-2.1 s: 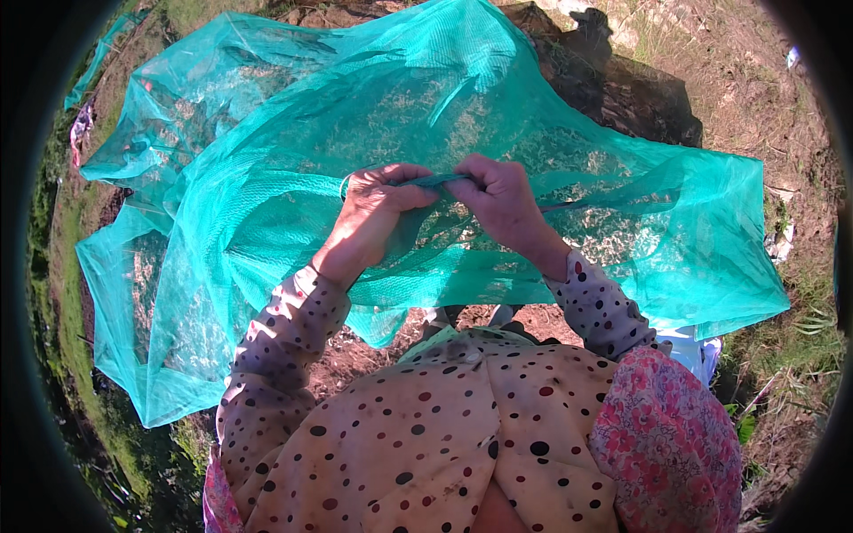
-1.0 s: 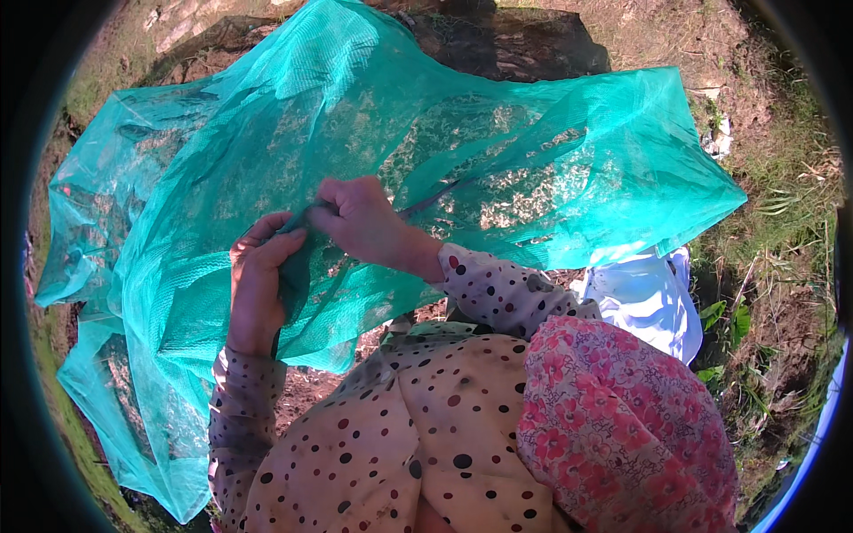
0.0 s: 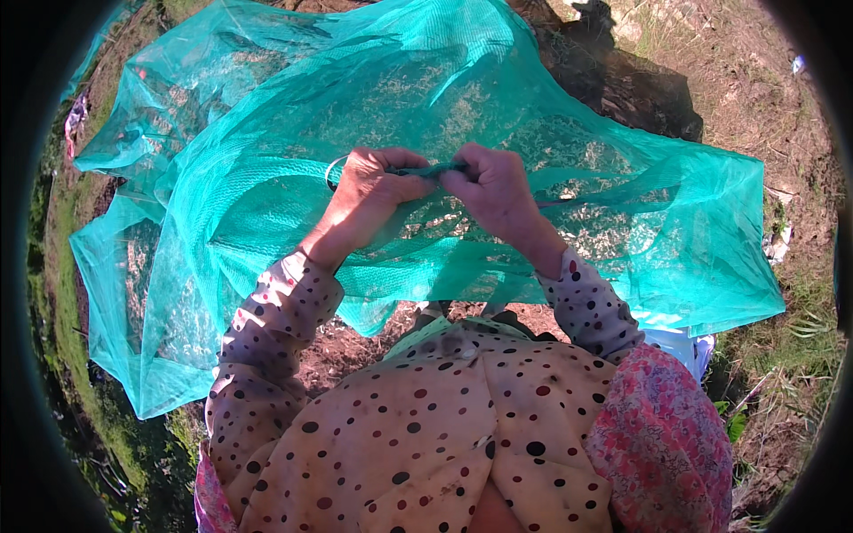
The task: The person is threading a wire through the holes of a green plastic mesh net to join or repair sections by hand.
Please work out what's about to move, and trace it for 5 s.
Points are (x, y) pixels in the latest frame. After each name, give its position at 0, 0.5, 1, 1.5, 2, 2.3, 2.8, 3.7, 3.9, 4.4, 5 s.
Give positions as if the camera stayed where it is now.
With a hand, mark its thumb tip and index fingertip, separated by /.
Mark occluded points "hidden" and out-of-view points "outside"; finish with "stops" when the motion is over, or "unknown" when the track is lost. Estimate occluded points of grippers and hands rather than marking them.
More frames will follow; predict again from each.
green plastic mesh net: (413, 136) (413, 134) (416, 135) (424, 139) (428, 142) (427, 144) (428, 145) (427, 145) (424, 145) (424, 150) (418, 152)
thin flat dark wire: (331, 171) (553, 200) (552, 209) (337, 174) (338, 176) (337, 178) (340, 180) (344, 176) (345, 177) (343, 181) (342, 184)
left hand: (426, 183)/(428, 171) (407, 180)/(419, 168) (410, 193)/(423, 174) (418, 181)/(428, 177) (426, 180)/(429, 170) (426, 180)/(429, 169) (410, 174)/(422, 173) (430, 189)/(436, 187) (434, 190)/(439, 186) (444, 204)/(451, 194) (443, 198)/(449, 190)
right hand: (447, 176)/(458, 173) (469, 174)/(468, 153) (450, 185)/(447, 182) (450, 187)/(446, 189) (451, 185)/(453, 186) (451, 183)/(452, 188) (447, 184)/(446, 187) (450, 193)/(446, 181) (455, 195)/(447, 180) (464, 203)/(462, 192) (463, 203)/(463, 193)

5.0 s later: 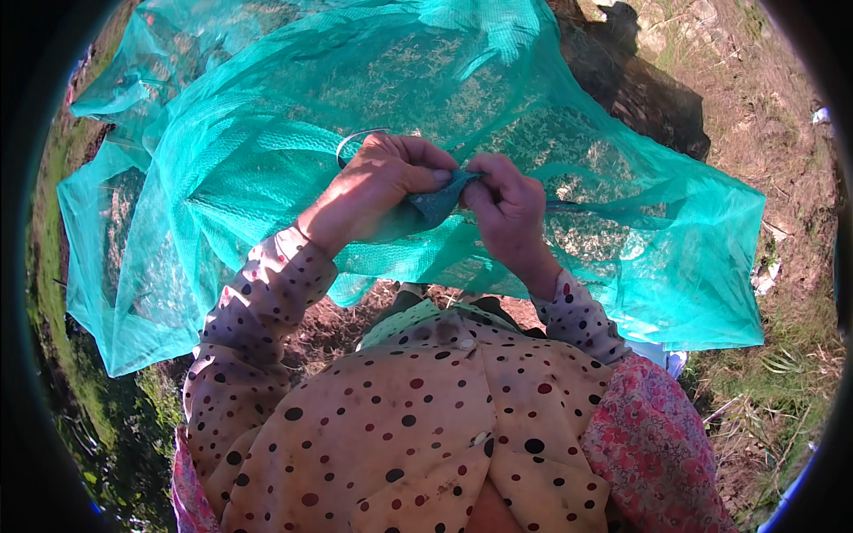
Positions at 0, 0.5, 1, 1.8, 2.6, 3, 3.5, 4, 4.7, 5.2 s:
left hand: (449, 176)/(456, 169) (447, 178)/(452, 178) (438, 183)/(443, 184) (439, 179)/(442, 183) (438, 185)/(443, 187) (439, 186)/(442, 185) (443, 187)/(443, 191) (434, 182)/(439, 189) (442, 191)/(447, 191) (440, 186)/(449, 193)
right hand: (468, 184)/(470, 173) (468, 192)/(472, 175) (471, 190)/(468, 177) (471, 191)/(468, 183) (464, 192)/(462, 181) (466, 194)/(468, 181) (464, 191)/(464, 182) (460, 194)/(464, 191) stops

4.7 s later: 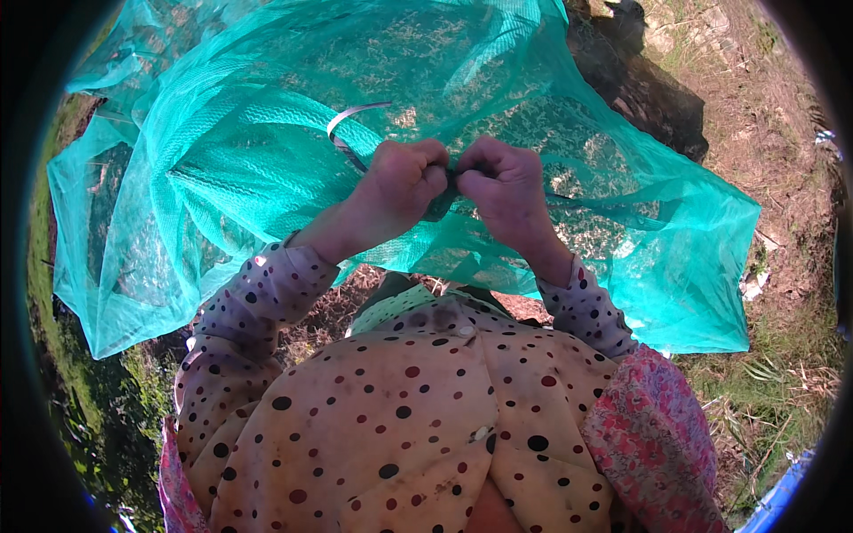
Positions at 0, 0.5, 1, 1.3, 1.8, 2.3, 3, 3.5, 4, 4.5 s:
thin flat dark wire: (332, 125) (332, 129) (332, 132) (330, 133) (326, 126) (327, 122) (324, 117) (322, 111) (324, 122) (328, 123)
left hand: (440, 172)/(445, 173) (438, 167)/(447, 175) (437, 166)/(448, 175) (437, 166)/(447, 175) (443, 169)/(446, 172) (439, 158)/(445, 163) (457, 182)/(447, 161) (429, 165)/(442, 143) (422, 155)/(436, 147) (420, 153)/(432, 148)
right hand: (464, 179)/(462, 176) (464, 178)/(459, 171) (463, 176)/(453, 167) (461, 178)/(452, 170) (468, 176)/(458, 167) (482, 184)/(484, 160) (463, 164)/(455, 161) (456, 160)/(447, 160) (460, 162)/(453, 163) (452, 163)/(449, 165)

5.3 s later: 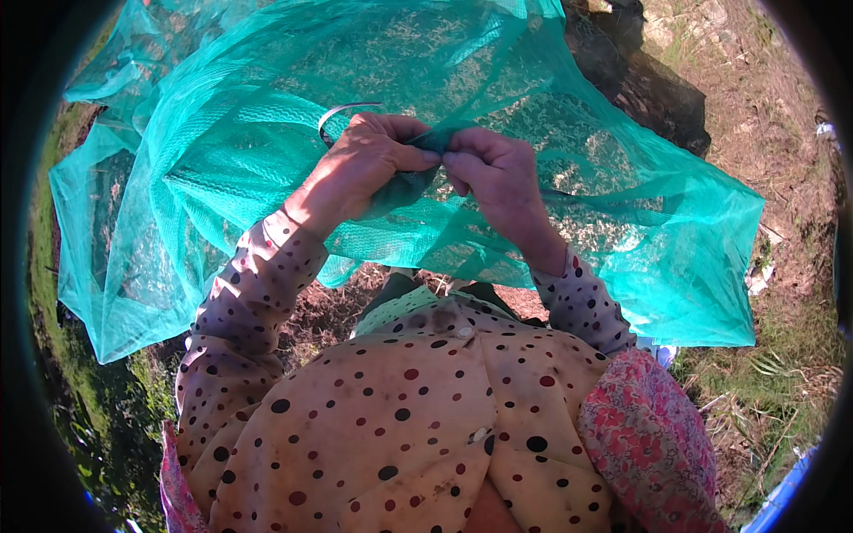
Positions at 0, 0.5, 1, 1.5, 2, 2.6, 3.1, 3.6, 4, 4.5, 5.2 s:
green plastic mesh net: (435, 109) (435, 108) (429, 101) (292, 69) (259, 82) (263, 81) (262, 81) (261, 85) (265, 82) (285, 67) (421, 82)
thin flat dark wire: (323, 121) (332, 128) (335, 130) (355, 121) (349, 103) (347, 101) (349, 100) (352, 104) (352, 97) (347, 99) (319, 111)
left hand: (435, 156)/(442, 149) (436, 150)/(446, 148) (435, 143)/(442, 146) (444, 147)/(447, 144) (449, 131)/(442, 125) (439, 126)/(438, 121) (447, 125)/(440, 125) (449, 121)/(448, 126) (452, 116)/(450, 115) (449, 134)/(449, 126) (427, 151)/(435, 147)
right hand: (451, 159)/(443, 157) (455, 159)/(456, 156) (455, 151)/(458, 146) (479, 147)/(472, 148) (466, 137)/(465, 141) (465, 136)/(482, 147) (471, 128)/(478, 139) (472, 127)/(482, 136) (477, 122)/(473, 132) (471, 123)/(464, 123) (452, 139)/(455, 134)

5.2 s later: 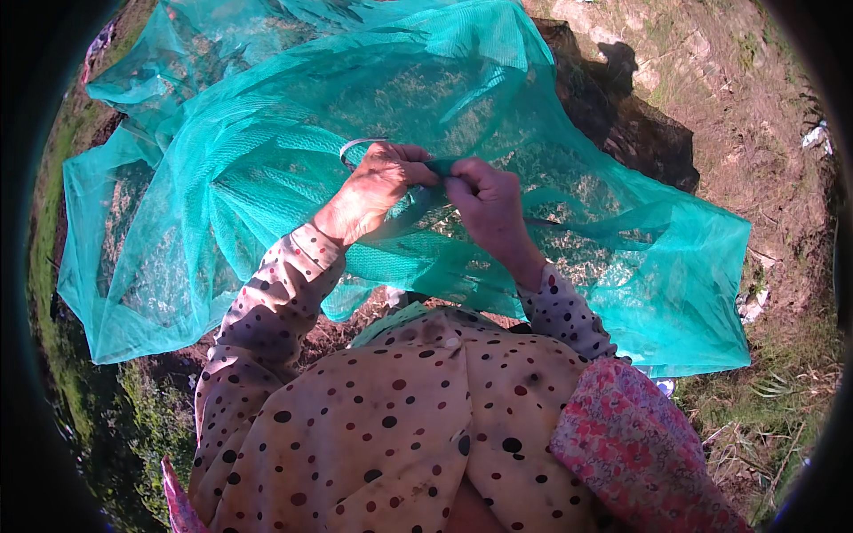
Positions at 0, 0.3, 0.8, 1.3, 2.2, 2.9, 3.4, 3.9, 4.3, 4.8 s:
left hand: (430, 187)/(436, 184) (426, 212)/(435, 173) (422, 202)/(426, 181) (434, 178)/(442, 183) (434, 181)/(440, 188) (434, 182)/(437, 193) (423, 190)/(437, 186) (408, 191)/(427, 180) (418, 190)/(428, 179) (424, 167)/(436, 169)
right hand: (450, 180)/(453, 176) (450, 181)/(454, 181) (458, 185)/(452, 184) (453, 189)/(448, 187) (447, 190)/(450, 193) (451, 199)/(455, 198) (454, 192)/(452, 187) (452, 192)/(454, 187) (451, 191)/(457, 182) (454, 198)/(457, 179)

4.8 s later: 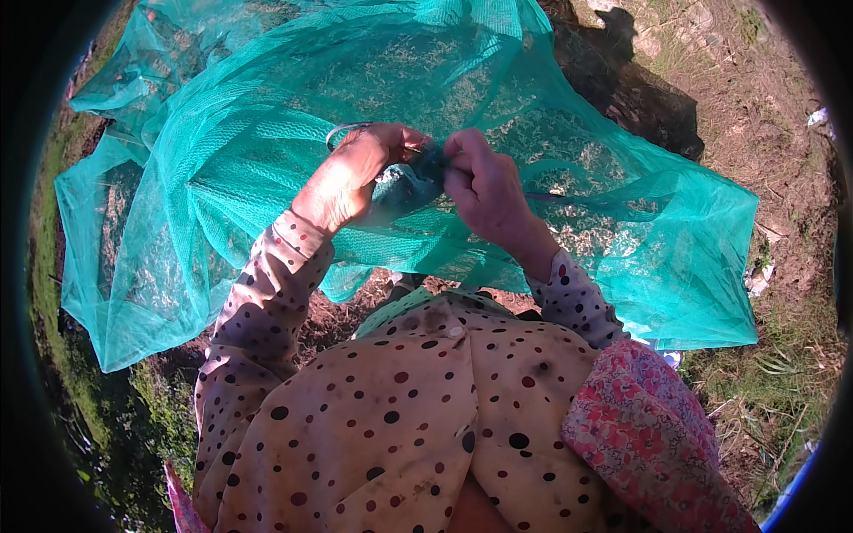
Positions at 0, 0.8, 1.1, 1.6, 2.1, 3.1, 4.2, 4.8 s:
left hand: (415, 140)/(428, 142) (420, 156)/(434, 152) (431, 163)/(437, 159) (438, 172)/(448, 164) (444, 176)/(452, 171) stops
right hand: (449, 172)/(452, 151) (453, 173)/(450, 160) (457, 172)/(455, 163) (461, 175)/(461, 167) (462, 177)/(458, 169) (462, 178)/(457, 172) (468, 184)/(460, 178) (470, 181)/(464, 167)

